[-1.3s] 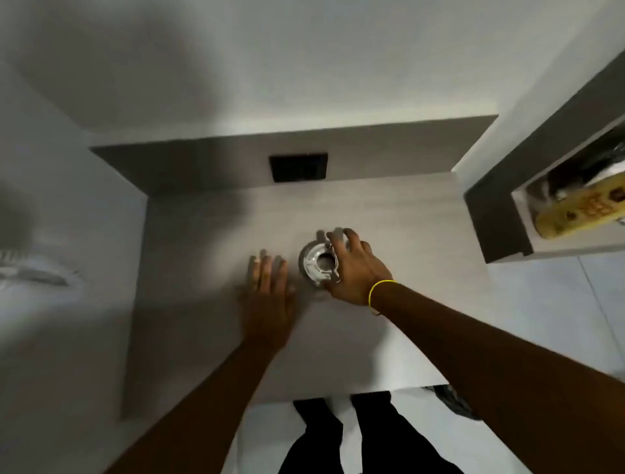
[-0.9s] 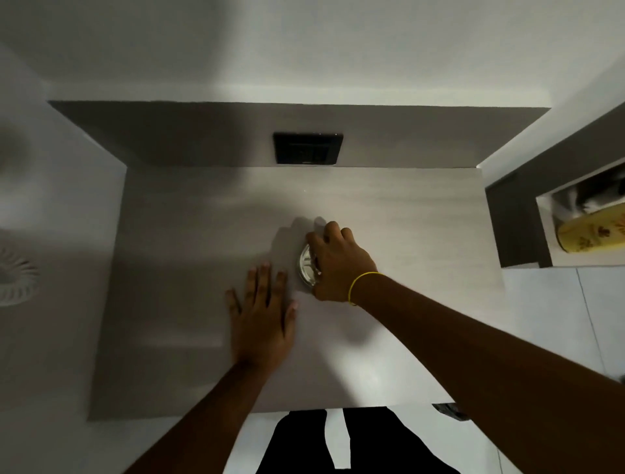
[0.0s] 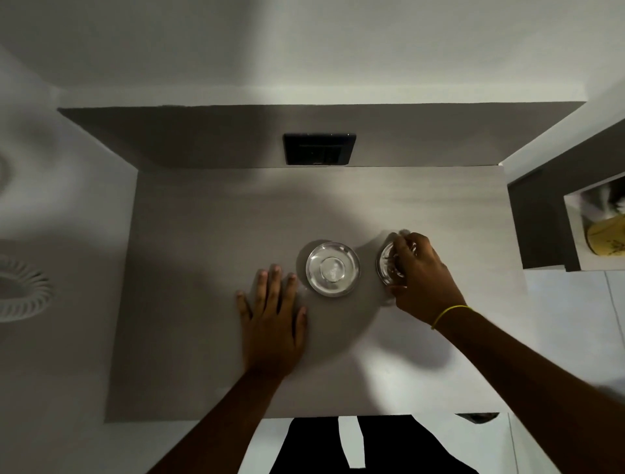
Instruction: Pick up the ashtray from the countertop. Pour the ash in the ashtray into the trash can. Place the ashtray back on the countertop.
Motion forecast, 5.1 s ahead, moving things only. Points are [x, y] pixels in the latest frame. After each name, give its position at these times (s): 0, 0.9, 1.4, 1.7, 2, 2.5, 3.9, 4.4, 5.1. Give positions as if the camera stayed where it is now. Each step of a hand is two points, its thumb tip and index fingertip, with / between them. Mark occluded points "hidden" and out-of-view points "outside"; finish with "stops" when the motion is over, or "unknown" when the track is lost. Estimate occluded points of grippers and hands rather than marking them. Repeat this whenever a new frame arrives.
round metal ashtray bowl: [332, 269] [449, 270] [616, 410] [561, 411] [521, 387] [503, 383] [603, 426] [511, 310] [326, 270]
left hand: [299, 308]/[287, 277] [411, 374]/[413, 359] [540, 405]/[528, 387] [526, 401]/[522, 386] [533, 406]/[525, 396] [537, 408]/[533, 401] [535, 409]/[526, 389] [487, 406]/[467, 381] [298, 306]/[282, 270]
right hand: [397, 291]/[397, 238] [476, 276]/[471, 258] outside [549, 421]/[576, 395] [513, 400]/[510, 365] [499, 390]/[491, 369] [584, 437]/[592, 426] [497, 306]/[500, 296] [360, 262]/[359, 255]

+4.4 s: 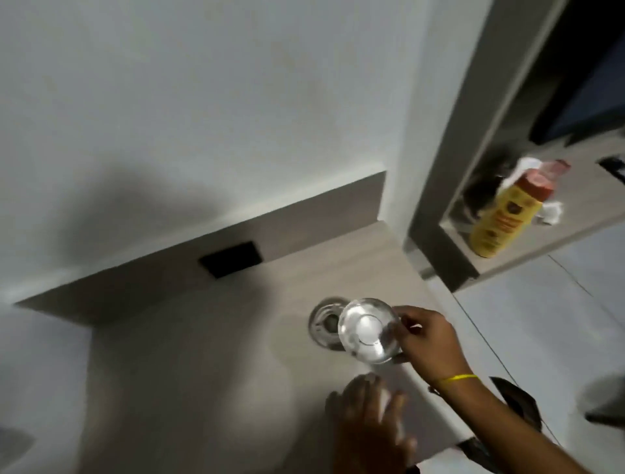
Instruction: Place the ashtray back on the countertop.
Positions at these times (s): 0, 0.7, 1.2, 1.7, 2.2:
metal ashtray lid with center hole: [330, 324] [330, 324] [329, 322] [277, 343] [270, 351]
round metal ashtray bowl: [370, 330] [249, 357] [248, 353] [248, 353] hidden
left hand: [425, 430]/[416, 415] [251, 403]/[229, 374] stops
right hand: [395, 331]/[383, 322] [292, 338]/[291, 332] [307, 362]/[312, 312] [258, 377]/[264, 323] [260, 386]/[253, 329]

